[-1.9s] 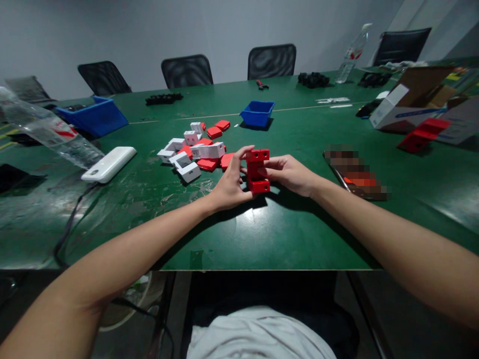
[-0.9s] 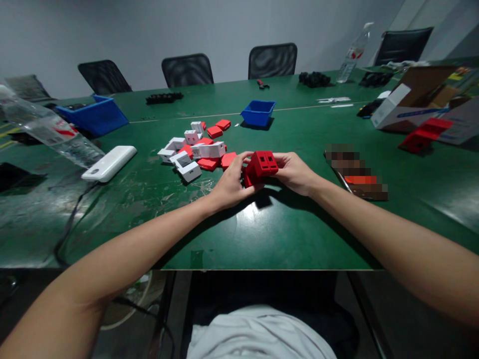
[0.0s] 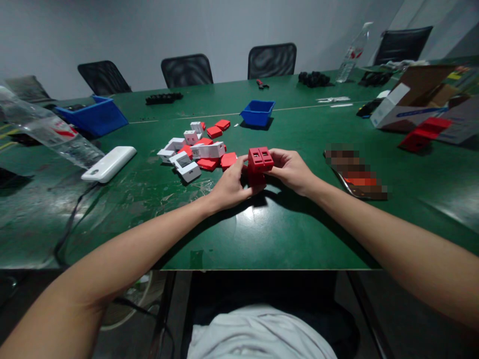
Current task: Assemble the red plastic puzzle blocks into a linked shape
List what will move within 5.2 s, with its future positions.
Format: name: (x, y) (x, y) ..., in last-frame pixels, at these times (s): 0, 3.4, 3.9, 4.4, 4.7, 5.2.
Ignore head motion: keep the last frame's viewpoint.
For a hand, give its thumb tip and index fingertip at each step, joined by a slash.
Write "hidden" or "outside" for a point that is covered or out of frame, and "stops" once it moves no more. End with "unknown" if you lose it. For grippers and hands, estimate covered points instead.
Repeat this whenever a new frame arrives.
red puzzle block assembly: (259, 167) (258, 182) (259, 183) (259, 183) (258, 180) (255, 177)
flat red puzzle block: hidden outside (461, 125) (447, 107) (297, 155) (266, 149)
left hand: (264, 187)/(258, 159) (268, 211)/(257, 170) (268, 211)/(257, 169) (268, 211)/(258, 167) (268, 207)/(258, 162) (266, 201)/(254, 158)

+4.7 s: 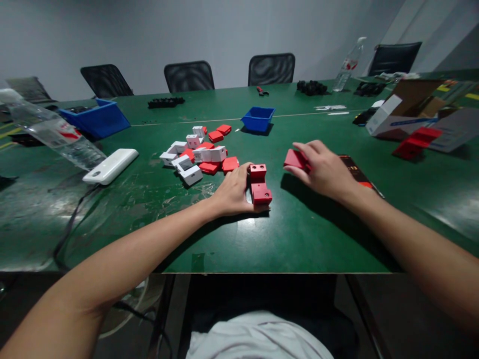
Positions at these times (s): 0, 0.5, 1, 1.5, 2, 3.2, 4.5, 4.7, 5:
flat red puzzle block: (296, 161) (267, 154) (279, 163) (278, 166) (275, 164) stops
right hand: (285, 169)/(289, 146) (261, 152)/(261, 152) (270, 161)/(274, 157) (270, 177)/(273, 164) (269, 172)/(268, 160) (268, 169)/(271, 160) (266, 167)/(267, 162) (266, 166)/(270, 157) (264, 167)/(271, 159)

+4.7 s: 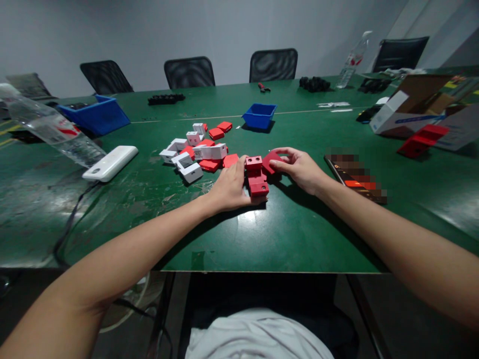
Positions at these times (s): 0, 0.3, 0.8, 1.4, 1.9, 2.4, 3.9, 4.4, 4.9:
right hand: (268, 163)/(272, 154) (266, 164)/(273, 157) (270, 168)/(279, 160) (270, 171)/(274, 160) (271, 168)/(271, 156) (273, 171)/(270, 157) (266, 165)/(265, 157) (262, 172)/(268, 158) (264, 171)/(272, 156)

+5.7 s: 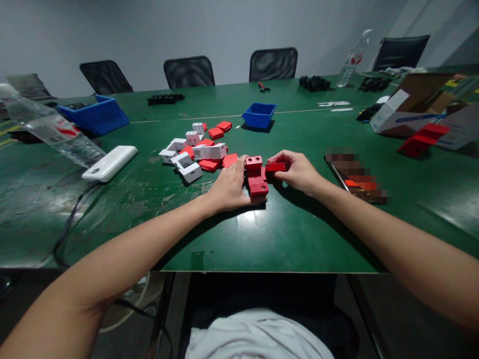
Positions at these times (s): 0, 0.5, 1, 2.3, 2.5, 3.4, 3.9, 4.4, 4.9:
flat red puzzle block: (275, 168) (276, 162) (279, 157) (274, 163) (274, 163) (275, 165) (273, 160) (271, 162) (275, 164)
right hand: (273, 175)/(271, 165) (266, 169)/(276, 163) (266, 165)/(266, 159) (263, 169)/(268, 155) (264, 170)/(269, 156) (271, 174)/(273, 164) (263, 168)/(271, 165) (266, 172)/(263, 163) (272, 175)/(261, 166)

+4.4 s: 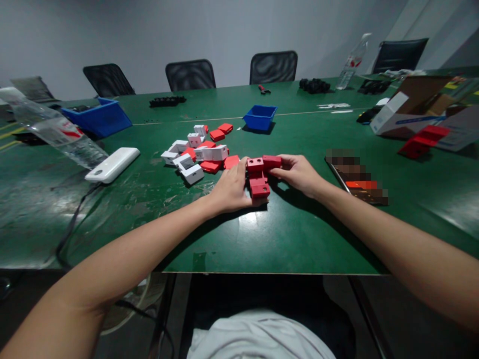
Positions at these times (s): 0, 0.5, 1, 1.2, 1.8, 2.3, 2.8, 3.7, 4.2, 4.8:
right hand: (267, 173)/(265, 164) (273, 176)/(263, 168) (268, 161)/(266, 173) (265, 168)/(261, 166) (263, 176)/(272, 159) (263, 172)/(273, 166) (267, 177)/(273, 169) (268, 174)/(274, 167) (269, 172)/(273, 165) (266, 170)/(266, 165)

